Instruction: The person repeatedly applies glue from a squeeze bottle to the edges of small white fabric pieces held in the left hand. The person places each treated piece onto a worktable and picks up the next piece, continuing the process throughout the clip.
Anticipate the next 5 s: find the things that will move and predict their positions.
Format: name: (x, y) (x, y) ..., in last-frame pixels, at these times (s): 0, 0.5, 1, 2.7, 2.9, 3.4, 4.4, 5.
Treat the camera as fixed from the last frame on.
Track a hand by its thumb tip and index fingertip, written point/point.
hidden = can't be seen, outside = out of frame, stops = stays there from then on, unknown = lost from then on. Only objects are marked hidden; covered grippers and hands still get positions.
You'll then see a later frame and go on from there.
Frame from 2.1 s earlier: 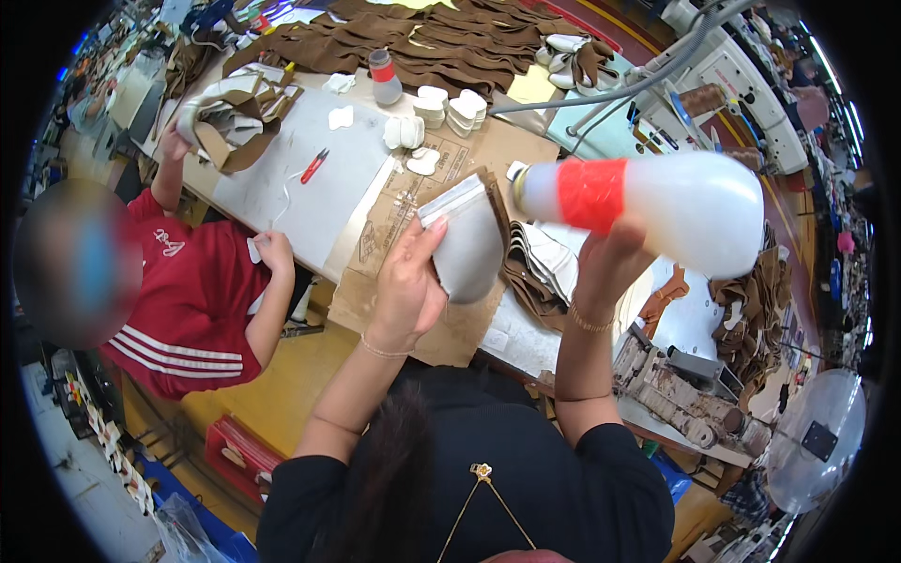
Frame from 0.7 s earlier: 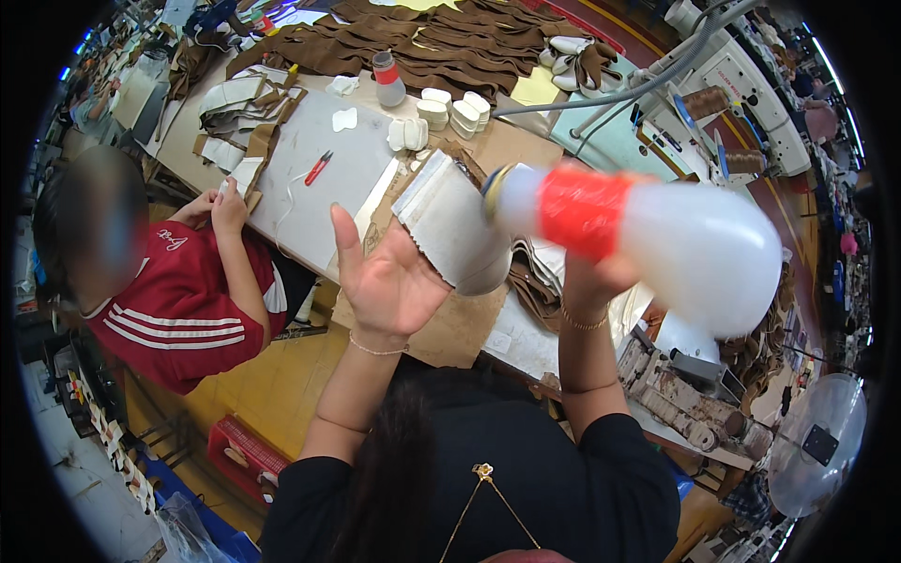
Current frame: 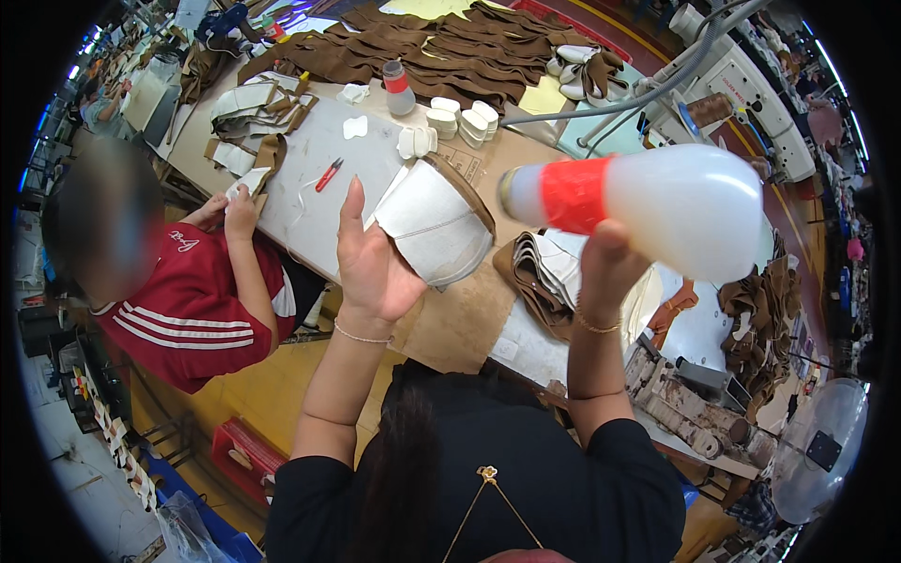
translucent glue bottle with red tape: (641, 204) (607, 136) (585, 175) (653, 221) (628, 223) (610, 243) (592, 167) (577, 194)
white and brown fabric shoe piece: (434, 222) (435, 230) (452, 223) (442, 224) (441, 218) (459, 229) (431, 240) (446, 243)
left hand: (345, 183)/(439, 168) (341, 199)/(437, 177) (343, 190)/(471, 178) (317, 212)/(423, 168) (330, 208)/(438, 177) (367, 217)/(462, 195) (352, 228)/(422, 195) (362, 212)/(457, 195)
right hand: (591, 235)/(628, 164) (538, 154)/(568, 127) (502, 201)/(539, 162) (558, 262)/(610, 174) (542, 256)/(598, 178) (544, 263)/(575, 173) (524, 201)/(548, 166) (505, 230)/(536, 193)

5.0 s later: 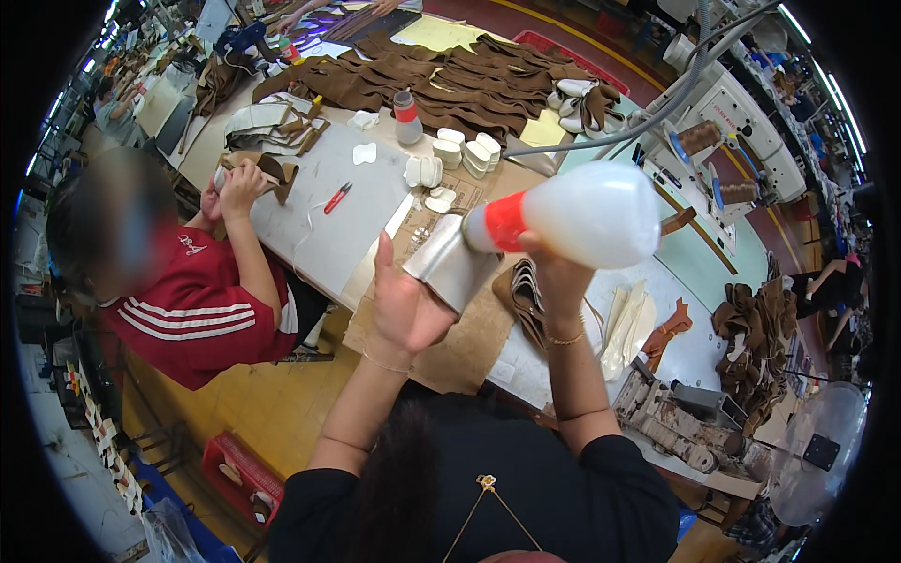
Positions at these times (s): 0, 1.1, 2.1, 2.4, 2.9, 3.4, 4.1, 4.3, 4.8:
translucent glue bottle with red tape: (570, 218) (573, 265) (640, 223) (618, 213) (571, 257) (605, 223) (649, 314) (656, 273) (645, 304)
white and brown fabric shoe piece: (450, 262) (450, 236) (474, 237) (473, 247) (469, 237) (500, 247) (523, 274) (500, 275) (497, 261)
left hand: (376, 230)/(462, 219) (349, 223)/(466, 200) (381, 202)/(463, 196) (372, 216)/(443, 207) (396, 221)/(469, 210) (460, 185)/(507, 189) (452, 231)/(524, 229) (422, 239)/(504, 233) (418, 233)/(502, 230)
right hand: (504, 250)/(533, 218) (514, 269)/(524, 225) (580, 236)/(620, 194) (550, 219)/(584, 185) (545, 245)/(583, 211) (559, 255)/(630, 206) (603, 305)/(649, 282) (601, 278)/(630, 258) (594, 296)/(640, 250)

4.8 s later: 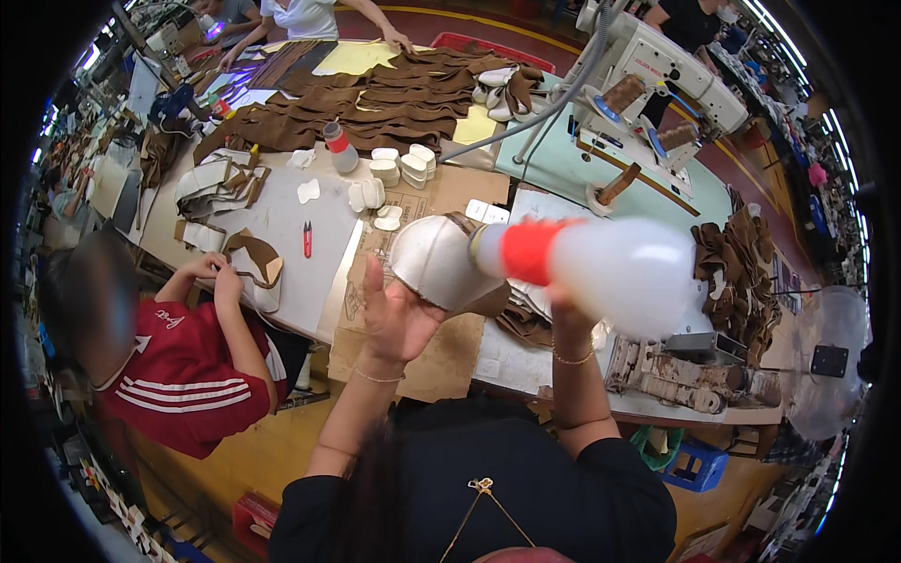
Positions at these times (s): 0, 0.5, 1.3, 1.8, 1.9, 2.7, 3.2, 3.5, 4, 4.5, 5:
translucent glue bottle with red tape: (591, 265) (539, 256) (582, 199) (566, 231) (583, 183) (548, 238) (538, 266) (528, 266) (529, 264) (553, 268) (565, 203)
white and brown fabric shoe piece: (439, 262) (429, 228) (418, 232) (420, 245) (415, 243) (411, 250) (401, 228) (403, 229) (398, 230) (411, 247) (415, 262)
left hand: (357, 254)/(440, 232) (341, 240)/(460, 222) (302, 251)/(428, 208) (306, 243)/(415, 209) (296, 238)/(400, 203) (316, 248)/(412, 217) (316, 241)/(428, 209) (318, 243)/(436, 215) (304, 255)/(436, 221) (329, 260)/(436, 228) (325, 255)/(421, 239)
right hand: (536, 270)/(574, 214) (473, 278)/(491, 228) (516, 235)/(547, 185) (513, 247)/(547, 188) (538, 208)/(565, 178) (481, 255)/(504, 202) (474, 283)/(490, 214) (473, 279)/(474, 223) (473, 303)/(491, 216) (502, 317)/(518, 218) (512, 229)/(545, 187)

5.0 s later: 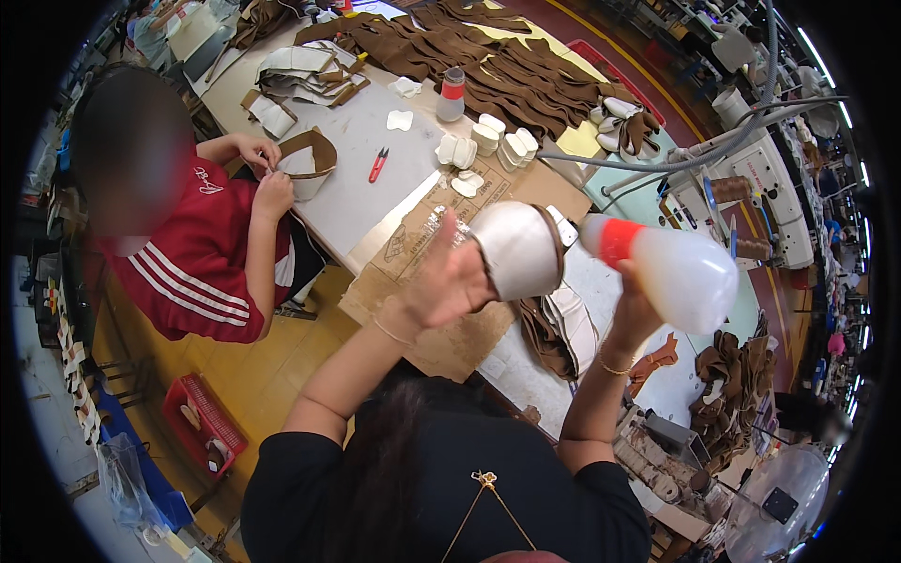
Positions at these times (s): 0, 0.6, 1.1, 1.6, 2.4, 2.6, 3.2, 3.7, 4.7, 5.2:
translucent glue bottle with red tape: (664, 267) (683, 331) (602, 325) (596, 338) (586, 325) (585, 323) (591, 325) (553, 291) (683, 332) (638, 334)
white and brown fabric shoe piece: (518, 251) (433, 186) stops
white and brown fabric shoe piece: (570, 321) (570, 321) (577, 309) (574, 313) (576, 310) (564, 302) (591, 288) (532, 305) (623, 299) (582, 313)
left hand: (430, 197)/(519, 227) (404, 188)/(418, 190) (551, 307)/(551, 314) (560, 290)/(560, 294) (509, 259)/(529, 261) (487, 254)/(515, 261) (510, 267)/(511, 240) (461, 248)/(496, 270) (521, 253)/(545, 248) (515, 273)/(531, 265)
right hand: (613, 266)/(652, 243) (670, 332)/(690, 318) (613, 313)/(595, 313) (606, 333)/(590, 322) (601, 318)/(577, 316) (602, 317)/(579, 312) (616, 332)/(570, 302) (569, 311)/(530, 271) (668, 354)/(674, 293) (604, 308)/(633, 274)

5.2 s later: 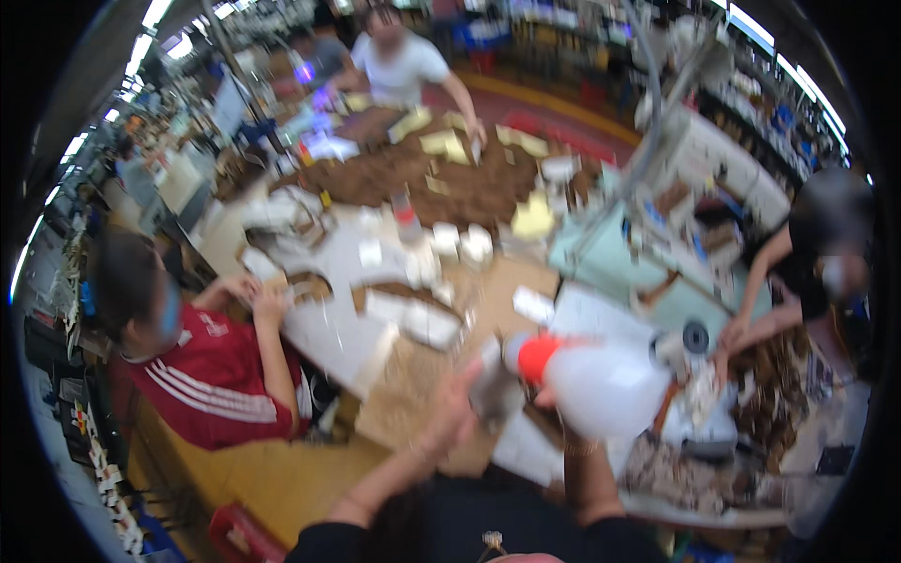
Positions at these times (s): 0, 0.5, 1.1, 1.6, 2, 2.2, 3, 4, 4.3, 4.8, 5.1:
translucent glue bottle with red tape: (591, 380) (595, 316) (585, 332) (595, 361) (636, 319) (612, 302) (578, 318) (531, 342) (549, 365) (600, 309) (610, 305)
white and brown fabric shoe piece: (493, 383) (483, 363) (495, 354) (490, 340) (496, 346) (490, 345) (455, 342) (454, 332) (458, 321) (471, 337) (458, 339)
left hand: (472, 363)/(490, 351) (457, 339)/(482, 329) (432, 324)/(503, 325) (409, 314)/(496, 312) (410, 312)/(493, 309) (413, 306)/(490, 306) (394, 315)/(461, 309) (391, 324)/(487, 332) (371, 311)/(476, 307) (371, 318)/(472, 309) (364, 314)/(459, 306)
right hand: (546, 369)/(571, 328) (543, 330)/(570, 301) (535, 355)/(555, 311) (539, 386)/(568, 318) (584, 342)/(605, 290) (545, 338)/(581, 283) (519, 342)/(549, 300) (487, 354)/(500, 316) (504, 377)/(516, 320) (535, 331)/(554, 300) (543, 327)/(572, 285)

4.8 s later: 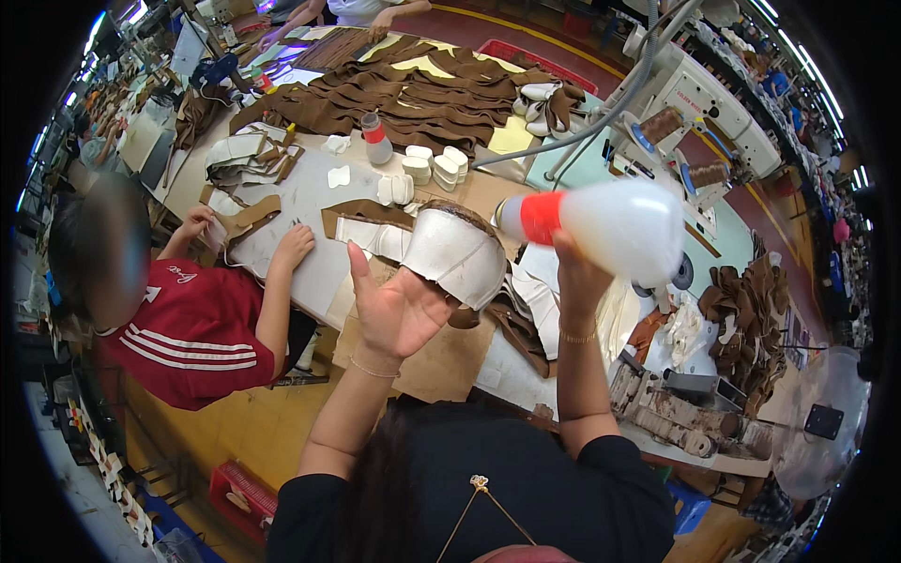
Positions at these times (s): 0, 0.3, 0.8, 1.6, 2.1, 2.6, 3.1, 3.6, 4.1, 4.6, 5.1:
translucent glue bottle with red tape: (598, 228) (608, 224) (583, 242) (538, 221) (590, 246) (579, 241) (561, 229) (546, 258) (541, 317) (602, 243) (591, 210)
white and brown fabric shoe piece: (455, 255) (441, 258) (419, 287) (450, 276) (428, 281) (436, 274) (440, 262) (434, 257) (435, 246) (444, 263) (438, 255)
left hand: (343, 239)/(455, 225) (335, 235)/(440, 222) (345, 248)/(421, 236) (373, 238)/(458, 239) (361, 245)/(430, 233) (343, 257)/(428, 237) (371, 255)/(458, 247) (346, 248)/(461, 239) (337, 243)/(446, 228) (329, 245)/(440, 228) (323, 233)/(433, 215)
right hand: (527, 248)/(547, 215) (537, 243)/(567, 201) (529, 277)/(559, 221) (476, 251)/(501, 220) (513, 261)/(541, 224) (534, 245)/(547, 223) (495, 263)/(514, 235) (479, 285)/(491, 241) (485, 325)/(508, 253) (546, 260)/(569, 212) (544, 223)/(572, 199)

